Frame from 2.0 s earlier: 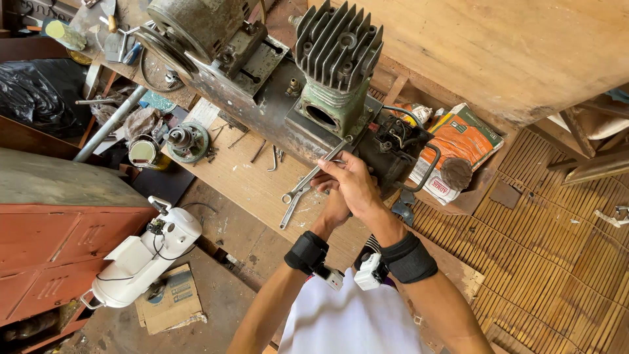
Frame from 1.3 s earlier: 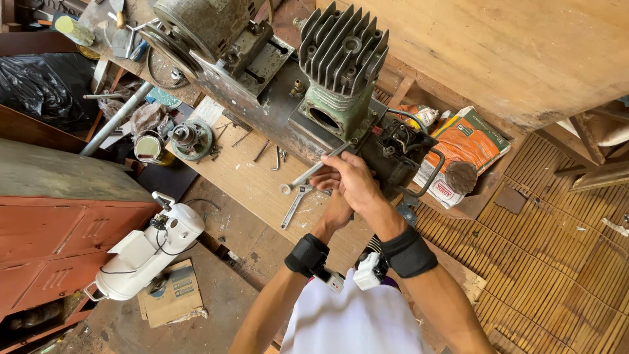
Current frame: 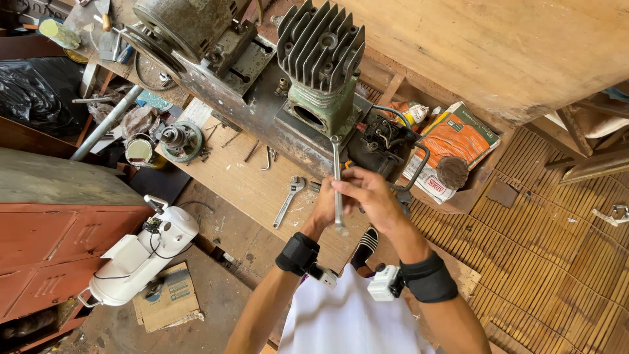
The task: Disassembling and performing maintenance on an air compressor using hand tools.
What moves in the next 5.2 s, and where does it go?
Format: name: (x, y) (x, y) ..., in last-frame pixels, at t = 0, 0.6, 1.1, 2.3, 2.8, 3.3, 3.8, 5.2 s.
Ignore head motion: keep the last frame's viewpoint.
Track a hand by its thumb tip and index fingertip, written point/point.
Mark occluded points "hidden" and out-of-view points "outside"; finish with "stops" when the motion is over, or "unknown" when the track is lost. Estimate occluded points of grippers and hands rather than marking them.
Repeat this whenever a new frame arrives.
silver double-ended ring wrench: (337, 184) (307, 165) (309, 167) (381, 158) (376, 165) (373, 163) (336, 180) (300, 155)
left hand: (345, 181)/(352, 179) (352, 183)/(354, 168) (353, 189)/(351, 171) (352, 170)/(361, 169) (352, 170)/(360, 168) (351, 170)/(360, 170) (349, 172)/(360, 173) (352, 178)/(360, 173)
right hand: (338, 183)/(332, 183) (307, 160)/(302, 157) (311, 161)/(304, 161) (409, 164)/(396, 160) (396, 178)/(381, 166) (396, 177)/(380, 166) (358, 205)/(340, 186) (311, 149)/(302, 160)

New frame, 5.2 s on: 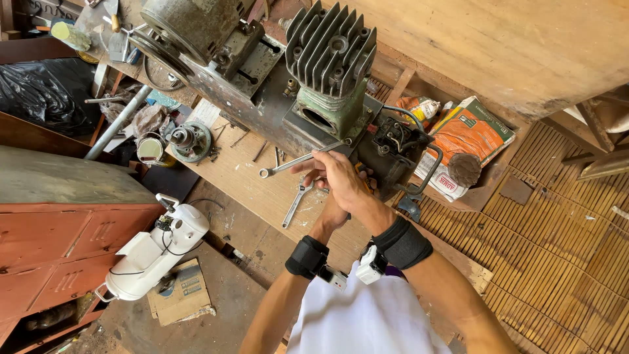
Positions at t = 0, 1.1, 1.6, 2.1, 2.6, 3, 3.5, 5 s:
silver double-ended ring wrench: (306, 157) (314, 168) (380, 173) (392, 162) (367, 193) (323, 188) (314, 172) (376, 177)
left hand: (359, 179)/(367, 174) (358, 184)/(361, 172) (359, 173)/(368, 175) (362, 173)/(371, 171) (364, 179)/(365, 177) (355, 193)/(357, 178) (357, 186)/(362, 175) (359, 174)/(366, 178)
right hand: (316, 151)/(308, 163) (328, 154)/(319, 168) (386, 170)/(377, 179) (421, 171)/(411, 176) (366, 201)/(355, 201) (320, 189)/(318, 190) (320, 166)/(314, 167) (372, 178)/(371, 190)

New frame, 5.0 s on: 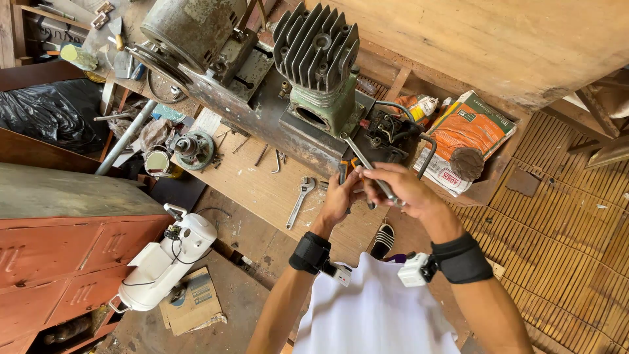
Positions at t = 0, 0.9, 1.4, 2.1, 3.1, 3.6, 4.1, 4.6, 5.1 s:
silver double-ended ring wrench: (371, 169) (384, 157) (363, 189) (319, 178) (297, 158) (294, 149) (291, 146) (291, 138) (299, 155)
left hand: (356, 169)/(364, 173) (357, 169)/(367, 167) (355, 170)/(364, 167) (355, 187)/(358, 175) (354, 180)/(354, 166) (352, 175)/(355, 165) (352, 176)/(356, 167) (353, 178)/(359, 167) (357, 185)/(356, 165)
right hand: (367, 170)/(366, 182) (404, 164)/(392, 174) (381, 206)/(364, 196) (316, 184)/(311, 187) (307, 150)/(303, 154) (307, 141)/(297, 149) (305, 141)/(295, 147) (306, 134)/(292, 137) (313, 143)/(300, 151)

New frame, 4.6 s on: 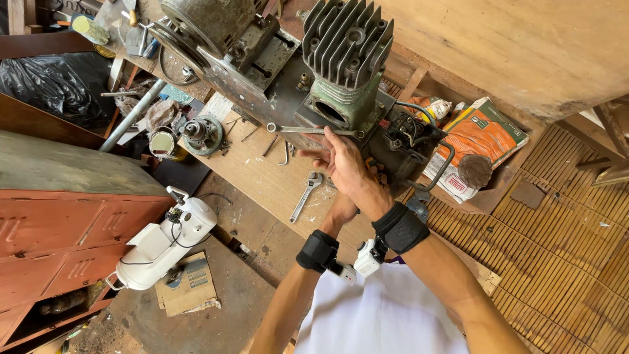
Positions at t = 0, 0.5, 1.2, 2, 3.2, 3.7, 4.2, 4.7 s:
silver double-ended ring wrench: (314, 131) (320, 149) (388, 173) (362, 182) (319, 159) (379, 176) (403, 156) (404, 163)
right hand: (330, 128)/(315, 130) (337, 139)/(322, 145) (386, 161)/(377, 168) (363, 179)/(357, 188) (332, 152)/(320, 163) (380, 171)/(379, 182) (430, 166)/(408, 165) (420, 172)/(403, 172)

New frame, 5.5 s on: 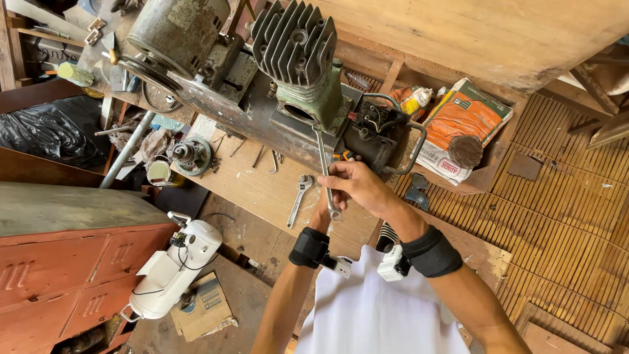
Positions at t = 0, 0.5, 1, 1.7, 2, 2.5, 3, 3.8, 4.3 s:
silver double-ended ring wrench: (325, 171) (312, 172) (297, 174) (317, 172) (353, 157) (377, 140) (345, 165) (308, 165) (289, 154)
left hand: (338, 173)/(350, 169) (354, 187)/(358, 180) (347, 182)/(353, 169) (329, 184)/(338, 158) (345, 157)/(353, 159) (345, 157)/(353, 155) (345, 159)/(351, 159) (346, 178)/(350, 164) (342, 170)/(352, 164)
right hand: (321, 182)/(327, 191) (304, 178)/(306, 180) (292, 174)/(295, 177) (310, 174)/(314, 181) (366, 173)/(355, 176) (402, 142)/(385, 153) (353, 195)/(345, 191) (298, 167)/(299, 181) (279, 151)/(280, 168)

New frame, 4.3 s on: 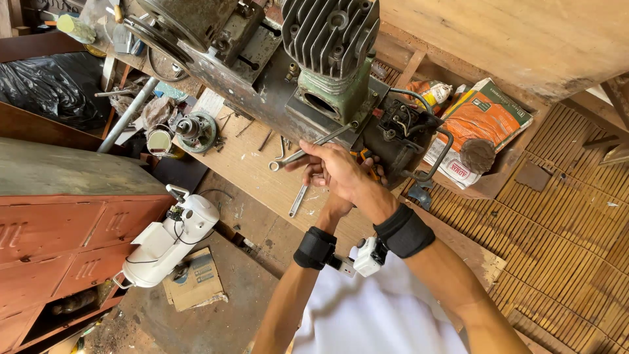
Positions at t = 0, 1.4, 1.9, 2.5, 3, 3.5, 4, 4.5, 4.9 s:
silver double-ended ring wrench: (314, 146) (403, 141) (388, 148) (366, 178) (338, 166) (321, 150) (316, 141) (334, 158) (382, 154)
left hand: (366, 166)/(377, 160) (372, 155)/(381, 154) (371, 156)/(379, 156) (353, 165)/(366, 163) (361, 176)/(362, 164) (371, 171)/(369, 152) (371, 170)/(371, 155) (365, 174)/(365, 159) (366, 155)/(375, 158)
right hand: (305, 141)/(303, 159) (428, 153)/(414, 160) (416, 166)/(400, 166) (360, 163)/(340, 168) (346, 146)/(329, 160) (333, 133)/(319, 146) (333, 126)/(316, 137) (341, 138)/(329, 151) (390, 157)/(381, 163)

